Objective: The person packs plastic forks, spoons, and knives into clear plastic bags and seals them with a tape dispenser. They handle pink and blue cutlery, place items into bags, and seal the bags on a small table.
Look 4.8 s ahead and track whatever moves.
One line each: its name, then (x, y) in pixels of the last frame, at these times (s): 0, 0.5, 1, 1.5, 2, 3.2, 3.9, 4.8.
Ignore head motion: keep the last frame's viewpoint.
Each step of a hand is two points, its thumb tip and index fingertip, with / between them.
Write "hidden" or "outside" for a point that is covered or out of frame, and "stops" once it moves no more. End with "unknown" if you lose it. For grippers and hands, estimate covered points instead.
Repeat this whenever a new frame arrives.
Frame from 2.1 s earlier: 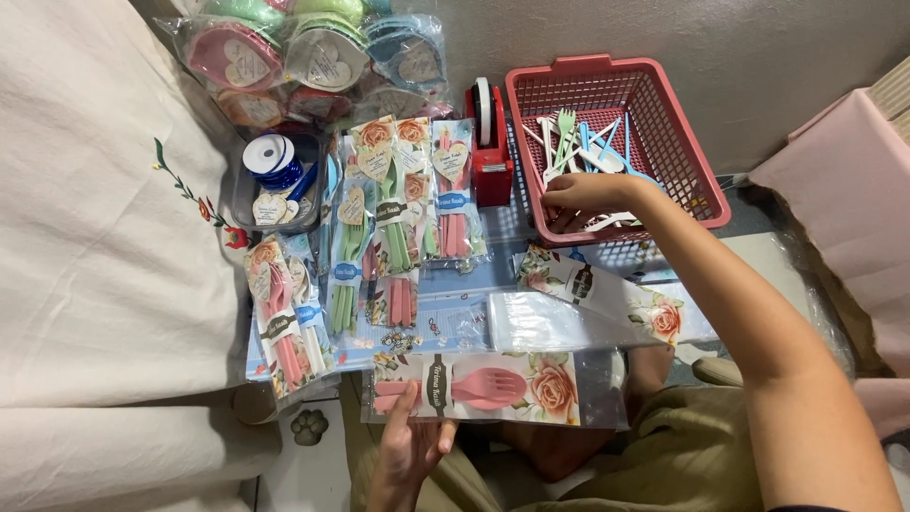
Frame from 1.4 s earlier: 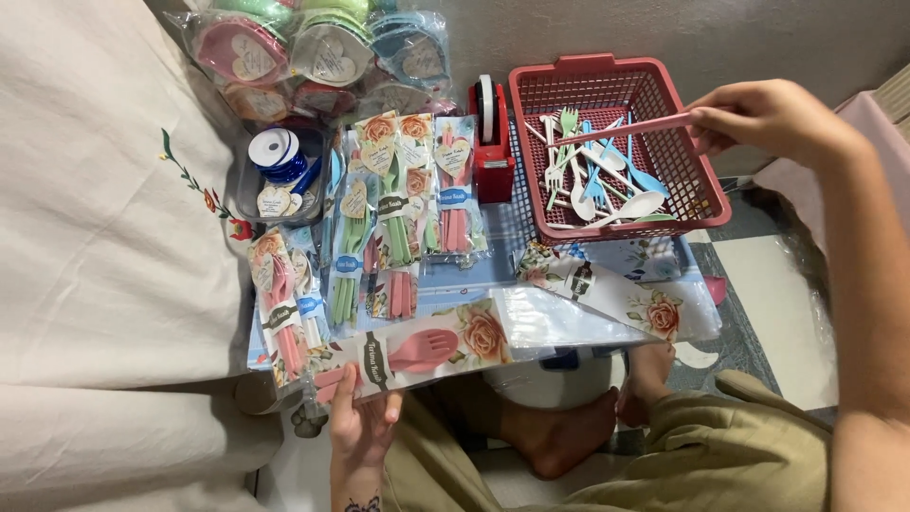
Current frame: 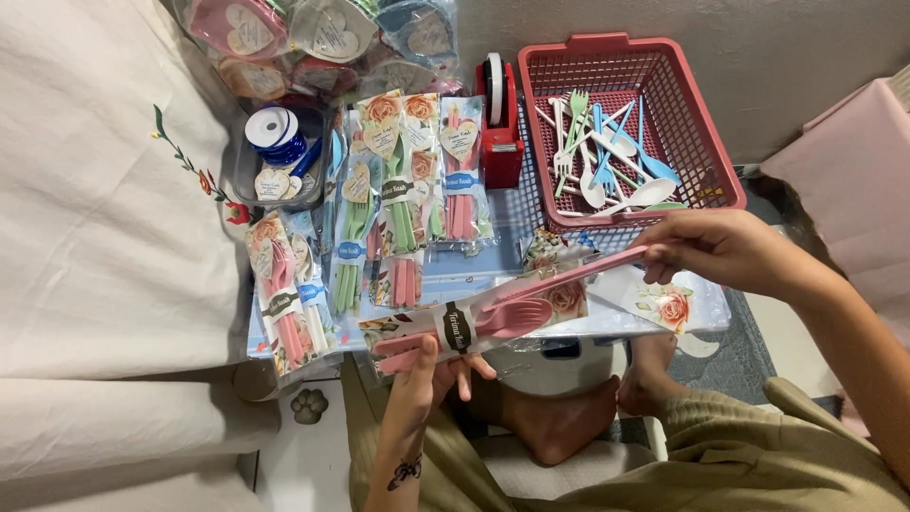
clear bag with floral card and pink cutlery: (486, 317) (500, 309) (505, 306) (509, 311) (511, 321) (465, 372) (485, 353) (478, 334)
pink plastic chopsticks: (566, 277) (546, 286) (533, 291) (521, 304) (491, 313) hidden hidden hidden
left hand: (430, 335)/(476, 373) (450, 334)/(497, 337) (456, 330)/(493, 355) (457, 325)/(502, 368) (441, 344)/(491, 374) (468, 399)/(469, 368) (480, 412)/(484, 369) (474, 376)/(473, 348)
right hand: (653, 261)/(631, 253) (633, 263)/(611, 251) (632, 271)/(629, 262) (618, 286)/(641, 254) (592, 301)/(575, 291) (513, 313)/(507, 290) (526, 281)/(525, 281) (508, 270)/(491, 228)

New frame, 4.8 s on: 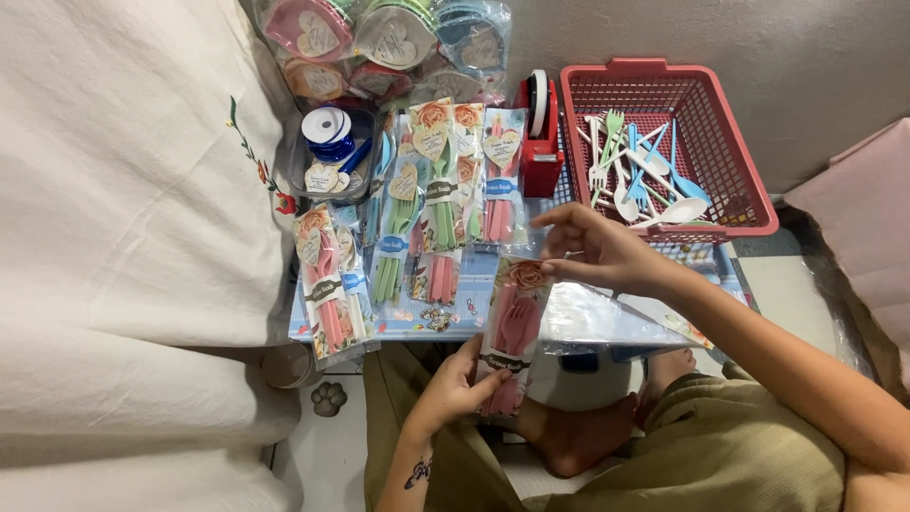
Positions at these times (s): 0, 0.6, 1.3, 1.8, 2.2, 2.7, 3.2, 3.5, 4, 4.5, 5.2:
clear bag with floral card and pink cutlery: (515, 330) (430, 356) (418, 353) (420, 359) (416, 357) (407, 352) (411, 305) (441, 294) (484, 261) (506, 244) (505, 246)
heart-shaped paper tag: hidden hidden hidden hidden (309, 173) (318, 143) (439, 122) (488, 159) (531, 214) (552, 193) (545, 202)
left hand: (507, 372)/(505, 346) (427, 392)/(431, 356) (410, 403)/(410, 362) (411, 410)/(412, 366) (408, 407)/(411, 362) (400, 393)/(402, 353) (403, 342)/(385, 307) (431, 339)/(418, 304) (468, 305)/(467, 281) (491, 285)/(494, 266) (489, 289)/(491, 275)
right hand: (551, 269)/(535, 229) (371, 174)/(364, 174) (323, 182)/(299, 160) (313, 172)/(292, 166) (313, 171)/(299, 153) (313, 134)/(318, 137) (448, 123)/(449, 122) (500, 152)/(503, 161) (550, 200)/(535, 197) (563, 201)/(563, 194) (558, 197)/(555, 198)

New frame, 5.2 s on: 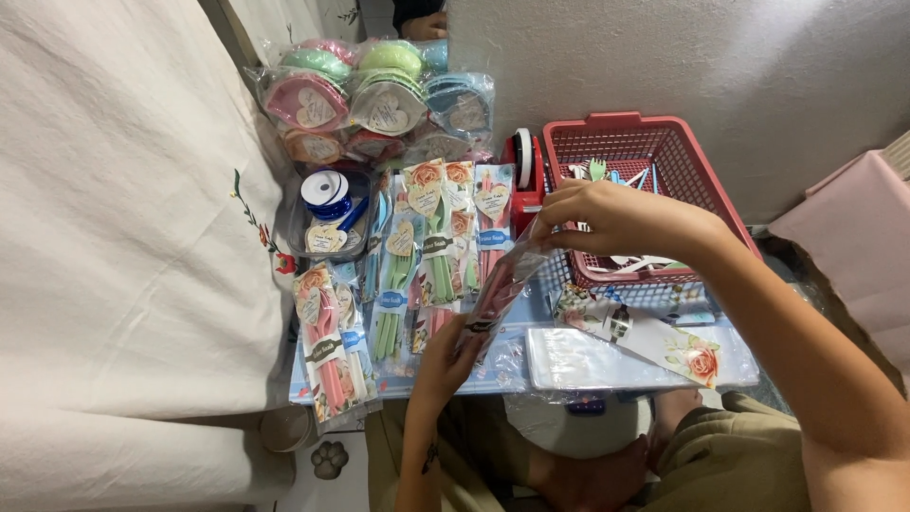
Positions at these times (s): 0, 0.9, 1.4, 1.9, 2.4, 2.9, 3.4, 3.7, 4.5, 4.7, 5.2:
clear bag with floral card and pink cutlery: (498, 294) (500, 296) (498, 298) (498, 294) (501, 319) (489, 376) (520, 372) (511, 348) (503, 379) (501, 379) (503, 369)
heart-shaped paper tag: (532, 253) (531, 262) (524, 272) (513, 285) hidden hidden hidden hidden hidden hidden hidden
left hand: (485, 336)/(487, 322) (485, 340)/(490, 327) (483, 339)/(489, 326) (480, 339)/(485, 324) (504, 371)/(497, 340) (505, 391)/(502, 352) (499, 351)/(509, 343) (502, 310)/(504, 308) (511, 463)/(510, 463) (509, 456)/(505, 462) (506, 438)/(520, 434)
right hand: (543, 248)/(542, 248) (537, 251)/(536, 251) (536, 251)/(529, 251) (518, 266)/(521, 271) (525, 295)/(521, 300) (537, 369)/(489, 275) (539, 337)/(534, 330) (558, 293)/(552, 294) (557, 439)/(558, 442) (547, 434)/(551, 437) (544, 419)/(549, 407)

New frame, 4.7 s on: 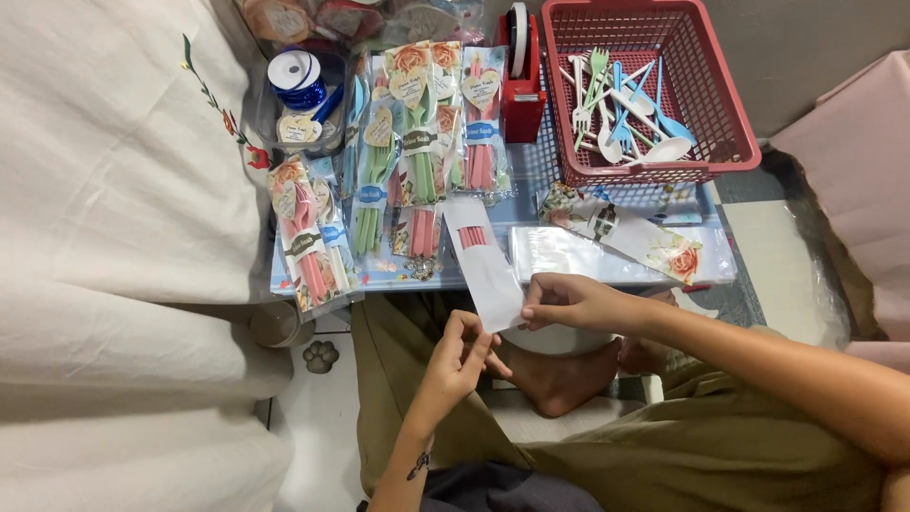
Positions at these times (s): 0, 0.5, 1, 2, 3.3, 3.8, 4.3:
left hand: (488, 335)/(483, 341) (485, 321)/(499, 317) stops
right hand: (525, 315)/(529, 319) (524, 304)/(529, 295) (546, 126)/(544, 101) (525, 62)/(519, 60) (520, 125)/(525, 127) (539, 129)/(520, 125) (552, 183)/(541, 167)

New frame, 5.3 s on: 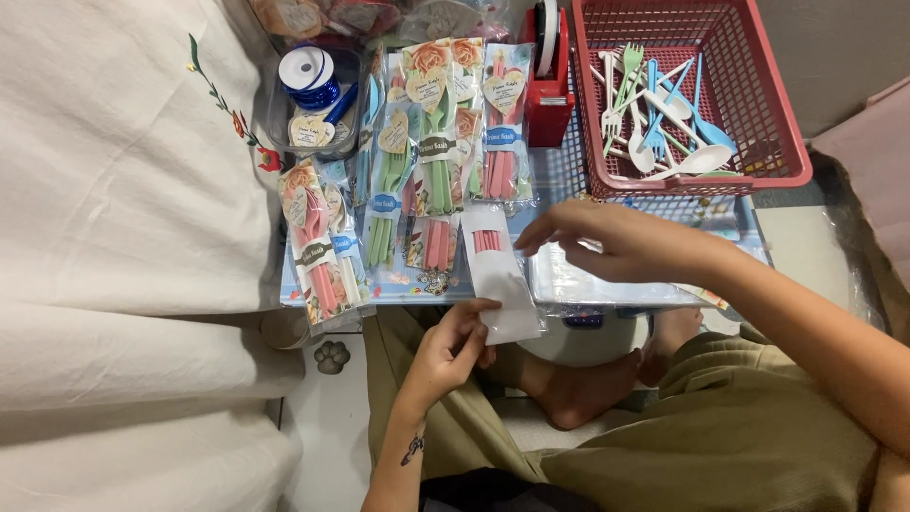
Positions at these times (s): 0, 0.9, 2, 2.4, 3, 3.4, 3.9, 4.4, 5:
clear bag with floral card and pink cutlery: (499, 274) (495, 271) (513, 355) (410, 272) (497, 127) (495, 114) (495, 154) (495, 171) (503, 173)
heart-shaped paper tag: hidden hidden hidden hidden (500, 84) (499, 72) (502, 118) (501, 136) (503, 142)
left hand: (481, 329)/(499, 308) (468, 322)/(480, 282) (479, 441)/(498, 410) (369, 390)/(322, 331) (358, 330)/(322, 290) (357, 330)/(323, 291) (356, 331)/(323, 290) (357, 331)/(320, 287) (378, 333)/(346, 295)
right hand: (566, 250)/(530, 248) (534, 285)/(511, 298) (507, 280)/(450, 256) (462, 270)/(428, 266) (506, 183)/(502, 188) (521, 179)/(521, 125) (512, 193)/(508, 137) (515, 200)/(509, 148) (545, 240)/(530, 238)

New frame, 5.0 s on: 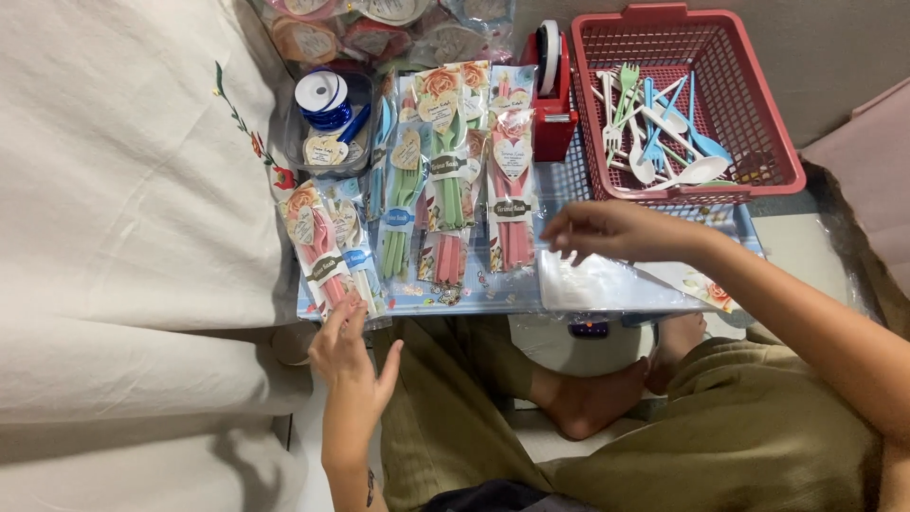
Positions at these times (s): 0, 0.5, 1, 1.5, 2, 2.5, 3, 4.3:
empty clear plastic bag: hidden (642, 284) (642, 284) (648, 290) (591, 342) (551, 281) (559, 295) (532, 290)
rose-printed card with black label: (671, 273) (671, 273) (671, 273) (671, 273) (671, 273) (671, 273) (683, 254) (664, 307)
left hand: (400, 342)/(370, 304) (531, 379)/(526, 331) (533, 387)/(527, 340) (539, 380)/(530, 328) (573, 339)/(598, 344) (540, 225)/(558, 225) (558, 264)/(560, 271) (530, 253)/(527, 265)
right hand: (562, 248)/(545, 247) (599, 302)/(585, 280) (594, 301)/(614, 292) (581, 303)/(601, 289) (558, 266)/(549, 238) (569, 256)/(566, 253) (646, 243)/(649, 227) (679, 338)/(657, 317)

